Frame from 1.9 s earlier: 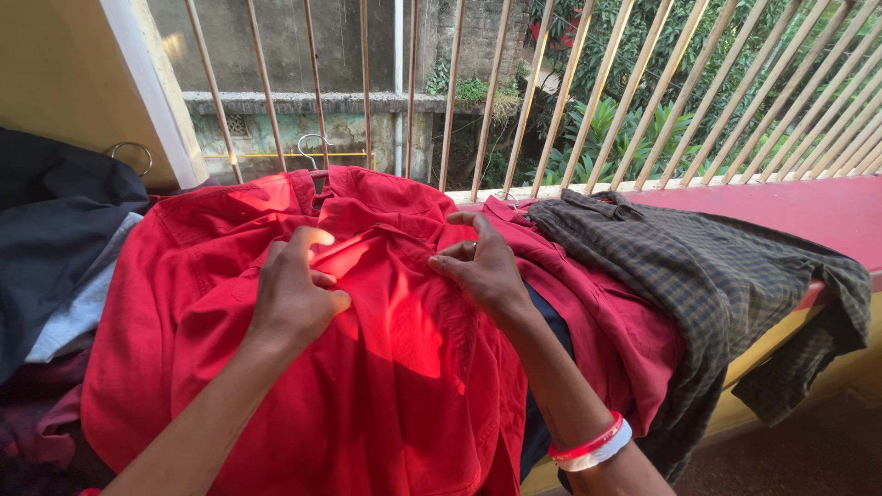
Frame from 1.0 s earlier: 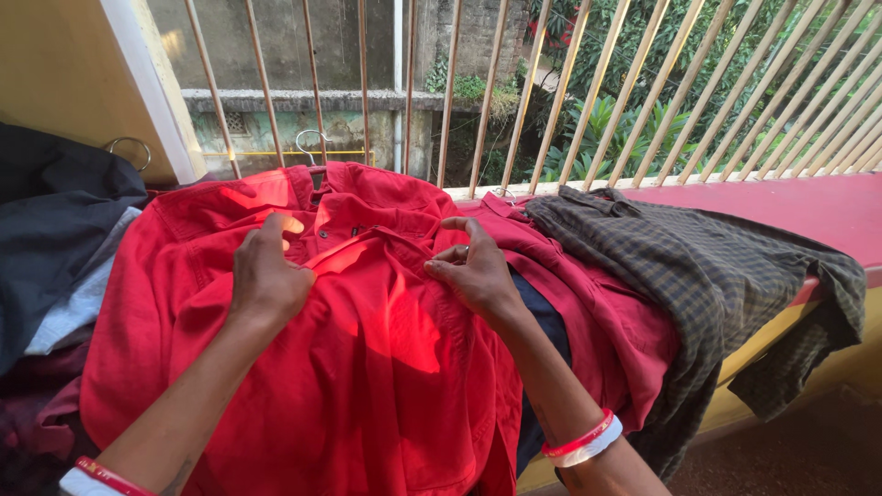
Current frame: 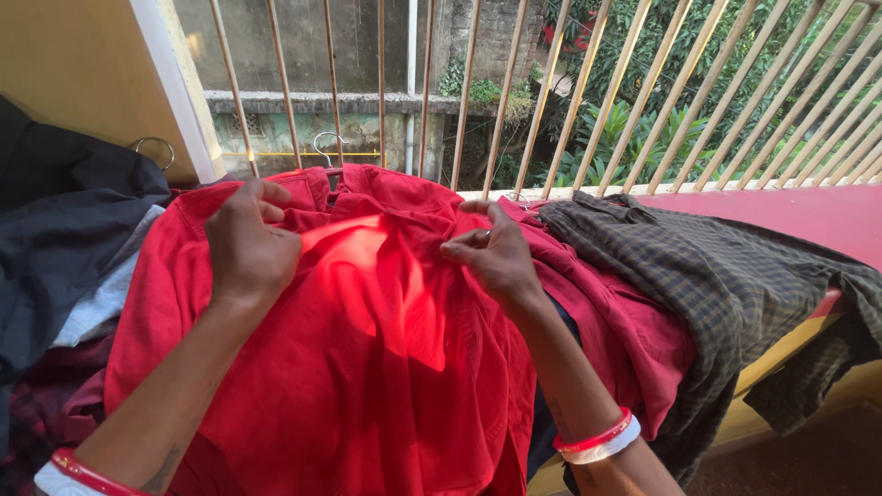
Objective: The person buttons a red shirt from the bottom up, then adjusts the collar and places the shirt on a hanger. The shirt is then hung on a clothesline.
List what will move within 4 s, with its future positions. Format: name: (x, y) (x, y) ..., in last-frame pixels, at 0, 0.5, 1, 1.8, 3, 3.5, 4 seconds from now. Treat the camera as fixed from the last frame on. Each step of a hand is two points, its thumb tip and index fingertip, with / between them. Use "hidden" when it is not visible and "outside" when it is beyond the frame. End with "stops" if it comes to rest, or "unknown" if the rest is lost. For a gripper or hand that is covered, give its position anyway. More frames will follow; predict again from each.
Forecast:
left hand: (278, 227)/(279, 197) (316, 266)/(319, 219) (306, 262)/(305, 218) (308, 241)/(312, 193) (326, 263)/(349, 201) (326, 295)/(343, 229) (343, 269)/(302, 216)
right hand: (446, 249)/(461, 209) (434, 257)/(450, 218) (444, 274)/(442, 237) (480, 235)/(491, 209) (485, 237)/(498, 204) (477, 252)/(492, 217) (471, 255)/(486, 220)

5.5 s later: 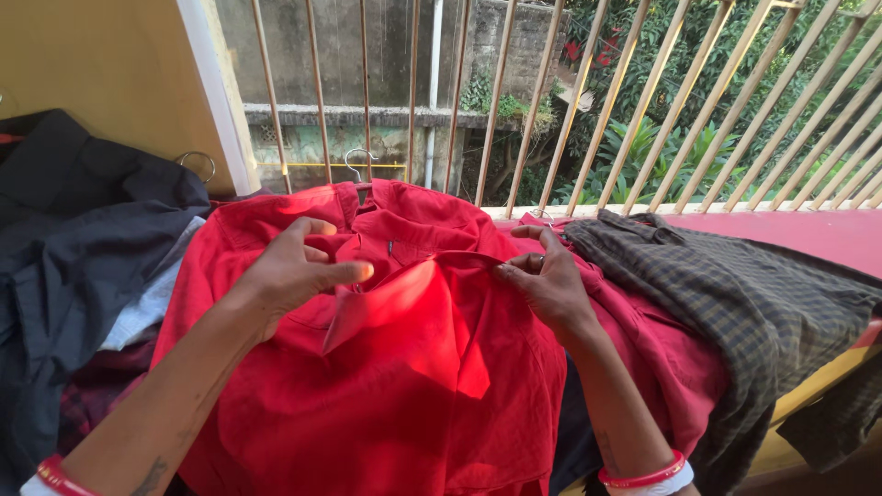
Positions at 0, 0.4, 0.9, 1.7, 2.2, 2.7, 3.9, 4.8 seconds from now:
bright red button-up shirt: (372, 347) (370, 348) (364, 347) (362, 349) (324, 338) (355, 347) (365, 351) (348, 355)
left hand: (366, 273)/(328, 229) (379, 325)/(346, 247) (320, 300)/(313, 230) (312, 270)/(297, 221) (425, 326)/(385, 263) (333, 314)/(318, 241) (361, 305)/(366, 253) (313, 327)/(281, 257)
right hand: (497, 269)/(511, 235) (495, 273)/(508, 241) (489, 275)/(502, 242) (482, 276)/(496, 244) (480, 281)/(493, 247) (474, 273)/(488, 240) (445, 284)/(452, 244) (440, 291)/(454, 250)

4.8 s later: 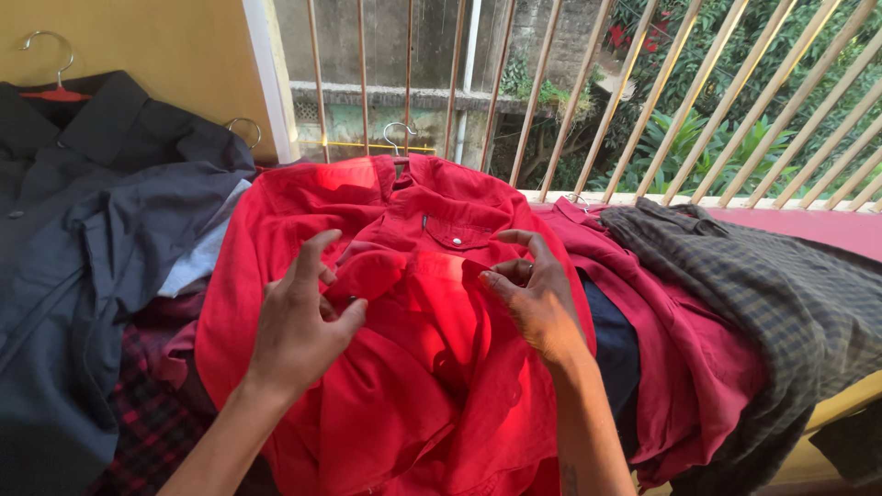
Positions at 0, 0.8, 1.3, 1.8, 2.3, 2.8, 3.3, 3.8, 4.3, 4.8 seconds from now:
bright red button-up shirt: (393, 335) (396, 339) (399, 333) (401, 340) (405, 337) (412, 337) (411, 337) (408, 345) (402, 340) (411, 345)
left hand: (361, 305)/(334, 234) (346, 297)/(364, 224) (355, 293)/(358, 203) (403, 311)/(331, 247) (413, 284)/(338, 230) (416, 283)/(358, 230) (417, 295)/(391, 256) (420, 291)/(376, 252) (404, 286)/(366, 250) (406, 302)/(383, 260)
right hand: (486, 277)/(501, 237) (477, 293)/(496, 252) (482, 316)/(489, 271) (462, 293)/(485, 253) (431, 284)/(463, 248) (441, 285)/(462, 258) (434, 298)/(451, 259) (422, 302)/(444, 266) (421, 300)/(451, 265) (433, 311)/(457, 271)

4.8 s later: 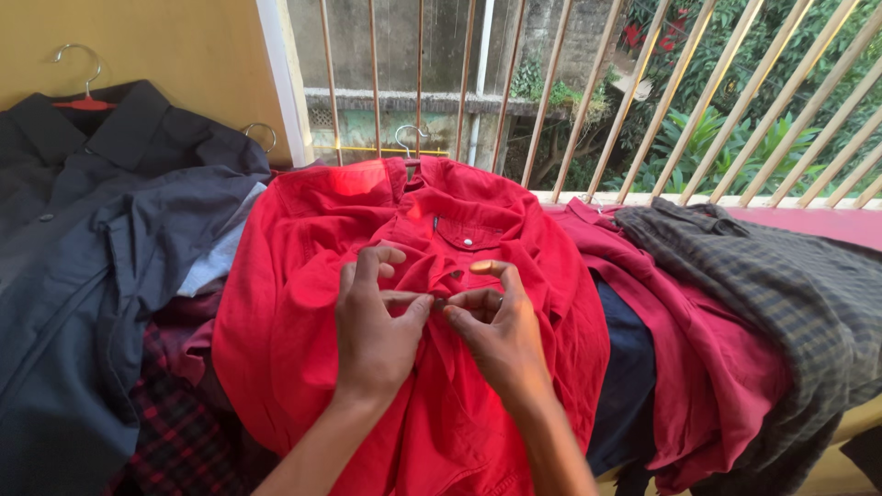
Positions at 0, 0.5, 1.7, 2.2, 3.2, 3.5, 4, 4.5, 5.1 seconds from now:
bright red button-up shirt: (427, 342) (404, 337) (411, 317) (411, 320) (406, 324) (415, 325) (431, 308) (415, 322) (417, 319)
left hand: (422, 299)/(400, 257) (353, 324)/(340, 257) (312, 231)/(289, 189) (404, 280)/(368, 207) (327, 277)/(331, 197) (381, 287)/(379, 216) (434, 315)/(419, 252) (390, 306)/(380, 248) (399, 304)/(379, 249)
right hand: (449, 308)/(472, 269) (477, 332)/(488, 273) (503, 232)/(517, 195) (514, 255)/(522, 212) (471, 306)/(495, 249) (483, 302)/(490, 258) (449, 324)/(463, 255) (483, 303)/(500, 248) (459, 301)/(495, 248)

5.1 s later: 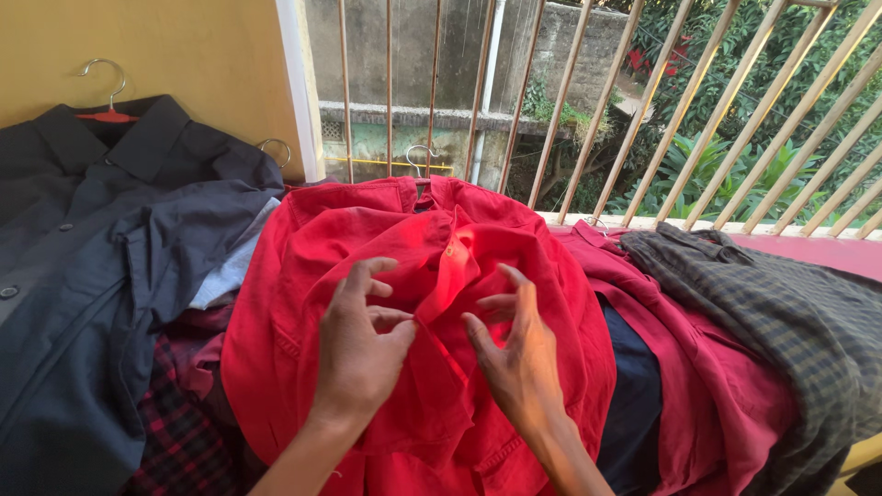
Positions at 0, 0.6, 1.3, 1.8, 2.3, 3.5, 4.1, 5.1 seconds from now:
bright red button-up shirt: (425, 338) (429, 336) (437, 326) (442, 332) (437, 339) (387, 345) (390, 346) (385, 340)
left hand: (408, 321)/(389, 266) (409, 322)/(397, 268) (443, 340)/(426, 283) (435, 329)/(410, 282) (405, 319)/(401, 259) (349, 329)/(343, 286) (351, 316)/(366, 275) (346, 299)/(357, 251)
right hand: (467, 320)/(504, 267) (493, 326)/(513, 284) (546, 302)/(568, 263) (524, 302)/(549, 264) (505, 335)/(517, 287) (463, 340)/(484, 285) (461, 349)/(482, 289) (477, 341)/(500, 282)

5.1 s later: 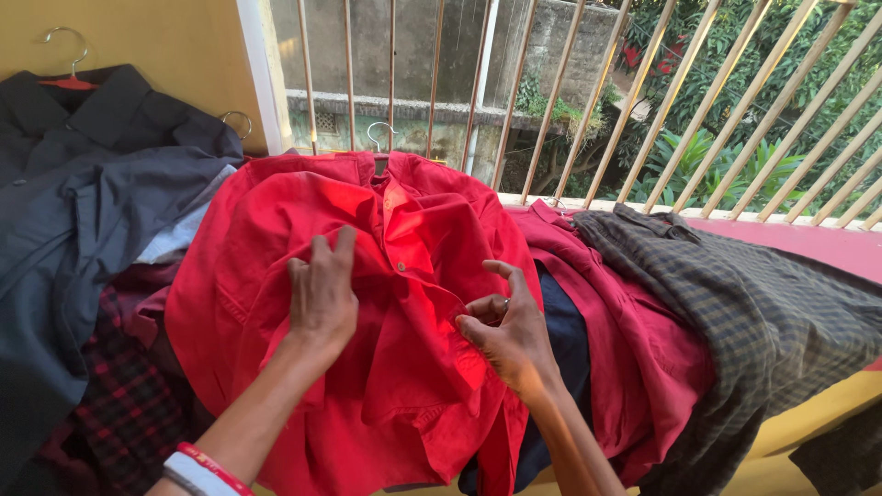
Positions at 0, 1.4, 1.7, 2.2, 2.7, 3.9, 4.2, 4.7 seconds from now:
bright red button-up shirt: (372, 320) (381, 313) (391, 309) (390, 302) (388, 300) (355, 327) (357, 325) (361, 318)
left hand: (336, 280)/(347, 233) (403, 333)/(377, 283) (405, 325)/(380, 281) (413, 316)/(377, 282) (404, 310)/(378, 276) (293, 292)/(276, 237) (262, 323)/(270, 265) (282, 251)/(224, 199)
right hand: (461, 321)/(485, 266) (432, 326)/(451, 278) (425, 325)/(445, 274) (418, 328)/(439, 278) (426, 315)/(462, 270) (496, 288)/(518, 243) (523, 325)/(512, 256) (481, 270)/(513, 222)

